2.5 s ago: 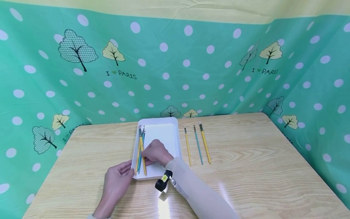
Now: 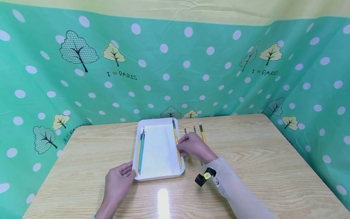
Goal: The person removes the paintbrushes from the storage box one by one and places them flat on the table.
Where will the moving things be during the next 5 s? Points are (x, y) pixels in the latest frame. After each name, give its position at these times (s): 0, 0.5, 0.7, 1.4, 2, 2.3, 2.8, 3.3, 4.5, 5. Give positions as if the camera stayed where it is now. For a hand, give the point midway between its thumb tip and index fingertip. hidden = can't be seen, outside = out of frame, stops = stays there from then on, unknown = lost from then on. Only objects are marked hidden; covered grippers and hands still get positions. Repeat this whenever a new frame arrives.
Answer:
thick yellow paintbrush: (177, 144) (187, 144) (190, 144) (203, 142) (211, 143) stops
right hand: (175, 147) (185, 146) (188, 146) (202, 144) (210, 145) (213, 145) (213, 146) (214, 148) (214, 144) (204, 140)

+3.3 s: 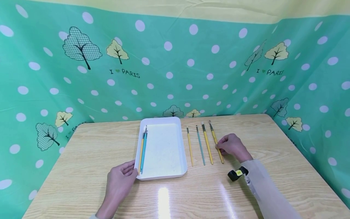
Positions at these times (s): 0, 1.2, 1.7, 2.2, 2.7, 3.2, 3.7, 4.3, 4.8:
right hand: (216, 148) (217, 144) (207, 140) (193, 138) (177, 138) (163, 142) (153, 145) (147, 149) (140, 154)

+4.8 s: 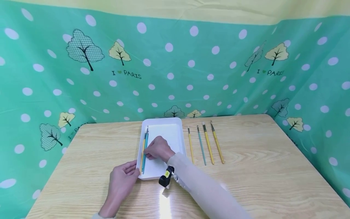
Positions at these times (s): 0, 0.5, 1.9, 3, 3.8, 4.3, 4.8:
teal paintbrush: (145, 150) (144, 150) (144, 145) (147, 146) (155, 145) (161, 144) (168, 144)
right hand: (142, 154) (139, 156) (138, 152) (143, 150) (151, 148) (158, 148) (165, 146)

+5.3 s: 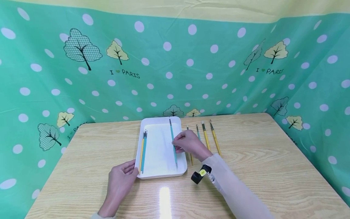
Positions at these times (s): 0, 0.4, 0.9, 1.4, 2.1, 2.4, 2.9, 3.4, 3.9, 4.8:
teal paintbrush: (173, 143) (181, 142) (187, 142) (195, 140) (206, 139) (210, 139) (218, 138) (222, 139) stops
right hand: (171, 143) (178, 142) (185, 142) (194, 141) (207, 140) (211, 140) (218, 139) (224, 141) (225, 143) (225, 146)

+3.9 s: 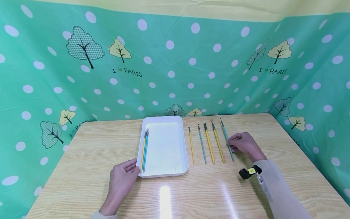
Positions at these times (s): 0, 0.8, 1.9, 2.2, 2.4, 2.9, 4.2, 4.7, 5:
right hand: (227, 143) (227, 146) (219, 138) (211, 136) (205, 135) (191, 133) (155, 142) (147, 146) (145, 147)

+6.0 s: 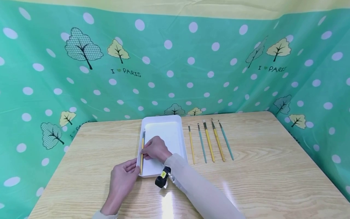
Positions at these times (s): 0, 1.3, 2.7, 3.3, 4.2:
thin yellow paintbrush: (143, 151) (147, 149) (164, 145) (175, 143) (193, 142)
right hand: (139, 153) (143, 148) (160, 143) (171, 141) (191, 139)

